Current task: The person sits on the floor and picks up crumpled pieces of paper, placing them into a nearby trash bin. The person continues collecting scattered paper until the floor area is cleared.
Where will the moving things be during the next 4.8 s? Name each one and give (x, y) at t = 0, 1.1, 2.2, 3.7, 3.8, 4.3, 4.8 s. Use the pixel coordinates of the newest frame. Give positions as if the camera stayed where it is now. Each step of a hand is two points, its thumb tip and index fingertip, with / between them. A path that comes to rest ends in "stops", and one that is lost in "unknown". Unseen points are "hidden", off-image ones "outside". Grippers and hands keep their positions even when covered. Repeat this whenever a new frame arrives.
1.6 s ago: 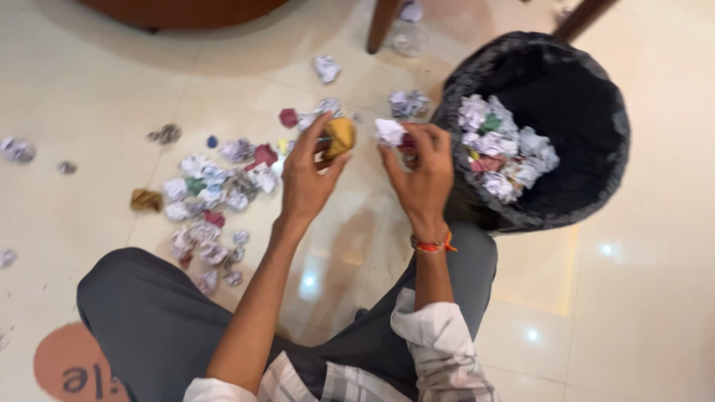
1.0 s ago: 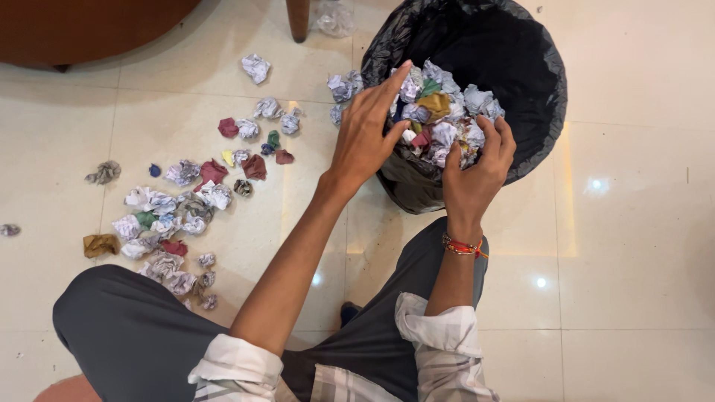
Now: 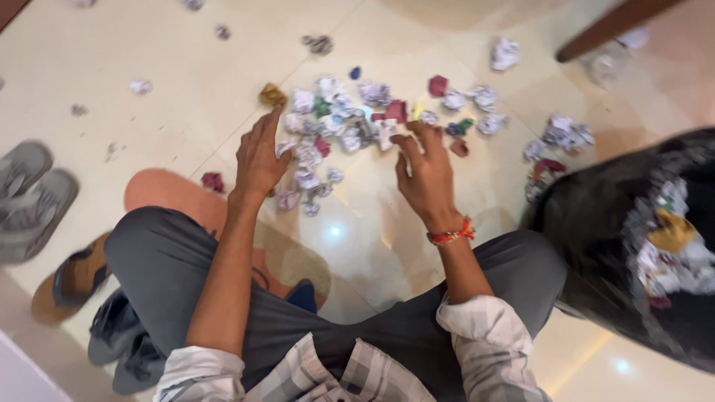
small white printed paper ball: (306, 179) (322, 192) (335, 182) hidden hidden hidden hidden
small grayish paper ball: (335, 175) (333, 192) (346, 184) hidden hidden hidden hidden
pinkish white paper ball: (288, 199) (288, 199) (288, 199) (288, 199) (288, 199) (288, 199) (319, 214)
left hand: (291, 155)/(278, 108) (315, 196)/(320, 180) (337, 191)/(333, 171) (658, 214)/outside (615, 193)/(700, 162) (341, 140)/(354, 96) (309, 227)/(313, 199)
right hand: (405, 158)/(396, 139) (338, 196)/(335, 186) (345, 190)/(345, 179) outside outside (562, 183)/(563, 166) (336, 216)/(336, 196)

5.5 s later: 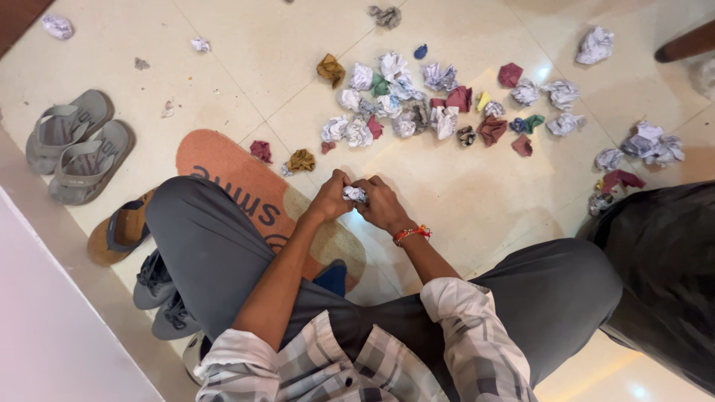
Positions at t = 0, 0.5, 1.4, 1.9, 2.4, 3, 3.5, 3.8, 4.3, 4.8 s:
pinkish white paper ball: (355, 194) (341, 205) (427, 180) outside outside hidden hidden hidden hidden hidden
small mustard paper ball: (301, 161) (300, 168) (389, 147) (645, 182) outside outside stops
white crumpled paper ball: (406, 125) (406, 125) (406, 125) (406, 125) (406, 125) (406, 125) (406, 125) (407, 134) (409, 152) (482, 122)
white printed crumpled paper: (444, 121) (444, 121) (444, 121) (444, 121) (444, 121) (444, 121) (444, 121) (428, 137) (428, 158) (535, 142)
left hand: (353, 206)/(345, 185) (299, 181)/(290, 161) (393, 162)/(390, 137) (681, 225)/outside outside (511, 121)/(549, 80) (405, 144)/(421, 106) (400, 160)/(413, 135) (412, 161)/(406, 149) (487, 142)/(484, 102)
right hand: (360, 204)/(354, 186) (352, 211)/(344, 196) (429, 190)/(430, 168) outside outside (703, 232)/outside (469, 156)/(473, 114) (442, 164)/(441, 124) (427, 163)/(434, 150) (541, 162)/(561, 147)

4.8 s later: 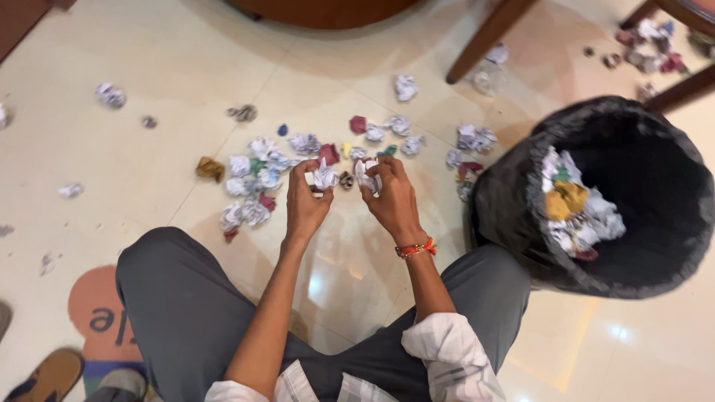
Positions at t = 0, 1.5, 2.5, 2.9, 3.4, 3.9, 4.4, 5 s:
white lined paper ball: (254, 212) (254, 212) (273, 233) (282, 226) (339, 170) (537, 182) (608, 239) hidden
gray crumpled paper: (296, 188) (296, 188) (297, 230) (292, 226) (364, 169) (550, 200) hidden hidden
left hand: (329, 190)/(311, 163) (247, 204)/(215, 177) (275, 243)/(267, 222) (285, 231)/(279, 218) (337, 175)/(329, 151) (523, 184)/(525, 158) (573, 202)/(583, 153) (333, 193)/(310, 155)
right hand: (364, 189)/(370, 173) (474, 160)/(470, 155) (296, 231)/(294, 210) (297, 221)/(290, 221) (367, 176)/(363, 165) (558, 206)/(565, 196) (608, 232)/(639, 204) (400, 185)/(393, 160)

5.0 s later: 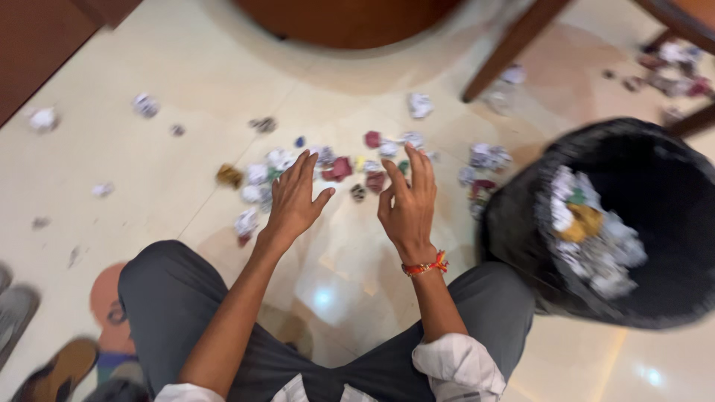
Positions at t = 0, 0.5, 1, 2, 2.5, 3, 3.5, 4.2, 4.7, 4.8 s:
white crumpled paper: (246, 221) (246, 221) (258, 228) (343, 166) (545, 162) (596, 197) hidden hidden hidden hidden
maroon crumpled paper: (274, 197) (274, 197) (285, 222) (369, 171) (582, 193) (617, 232) (614, 249) hidden hidden hidden
left hand: (331, 192)/(312, 155) (271, 240)/(249, 212) (265, 252)/(264, 220) (337, 179)/(347, 156) (520, 170)/(554, 150) (569, 191)/(638, 175) (447, 193)/(496, 164) (145, 275)/(116, 225) (91, 292)/(0, 257) (142, 289)/(72, 255)
right hand: (394, 187)/(387, 161) (299, 227)/(280, 201) (294, 231)/(279, 219) (367, 182)/(366, 170) (561, 191)/(578, 176) (608, 223)/(639, 202) (564, 190)/(575, 171) (347, 164)/(328, 158) (202, 226)/(119, 195) (193, 247)/(106, 208)

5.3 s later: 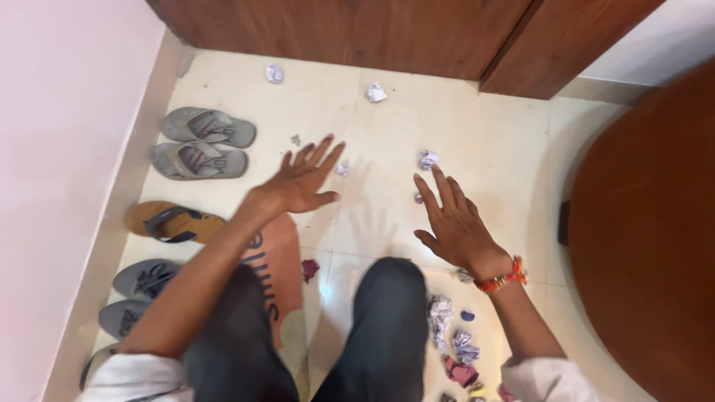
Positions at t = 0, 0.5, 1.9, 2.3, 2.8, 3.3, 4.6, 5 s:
lavender-white paper ball: (274, 74) (274, 74) (206, 111) (279, 173) (318, 145) (368, 195) outside outside
bright white paper ball: (377, 93) (377, 93) (321, 131) (311, 180) (353, 196) (387, 199) outside outside
left hand: (338, 199)/(341, 144) (289, 245)/(294, 189) (214, 135)/(214, 112) (285, 198)/(293, 187) (312, 157)/(327, 149) (358, 211)/(374, 185) outside outside
right hand: (413, 232)/(414, 174) (374, 225)/(373, 169) (319, 143)/(314, 124) (310, 194)/(307, 171) (355, 207)/(354, 187) (379, 202)/(396, 186) outside outside

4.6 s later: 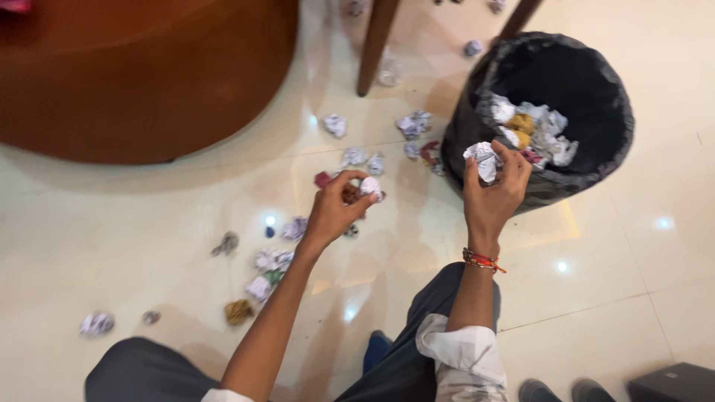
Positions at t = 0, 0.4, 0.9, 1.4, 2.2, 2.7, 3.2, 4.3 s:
black-lined trash bin: (542, 117) (542, 117) (525, 117) (503, 153) stops
lavender-white paper ball: (371, 189) (489, 127) (477, 162) (477, 162) (477, 162) (477, 162) (477, 162) hidden
bright white paper ball: (483, 161) (519, 136) (485, 137) (485, 137) (485, 137) (485, 137) (485, 137) hidden
white crumpled paper wad: (281, 289) (281, 289) (281, 289) (281, 289) (281, 289) (282, 274) (291, 261) (495, 135)
bluish white paper ball: (301, 262) (301, 262) (301, 262) (301, 262) (301, 262) (302, 250) (305, 220) (538, 151)
left hand: (376, 197)/(367, 179) (485, 138)/(477, 117) (479, 150)/(502, 132) (454, 188)/(475, 173) (268, 275)/(252, 240) (295, 282)/(288, 266) (298, 266)/(280, 259) (495, 136)/(495, 105)
right hand: (470, 160)/(491, 145) (501, 143)/(534, 128) (493, 156)/(505, 138) (474, 195)/(483, 182) (312, 265)/(292, 218) (308, 249)/(303, 245) (313, 230)/(303, 216) (537, 151)/(562, 122)

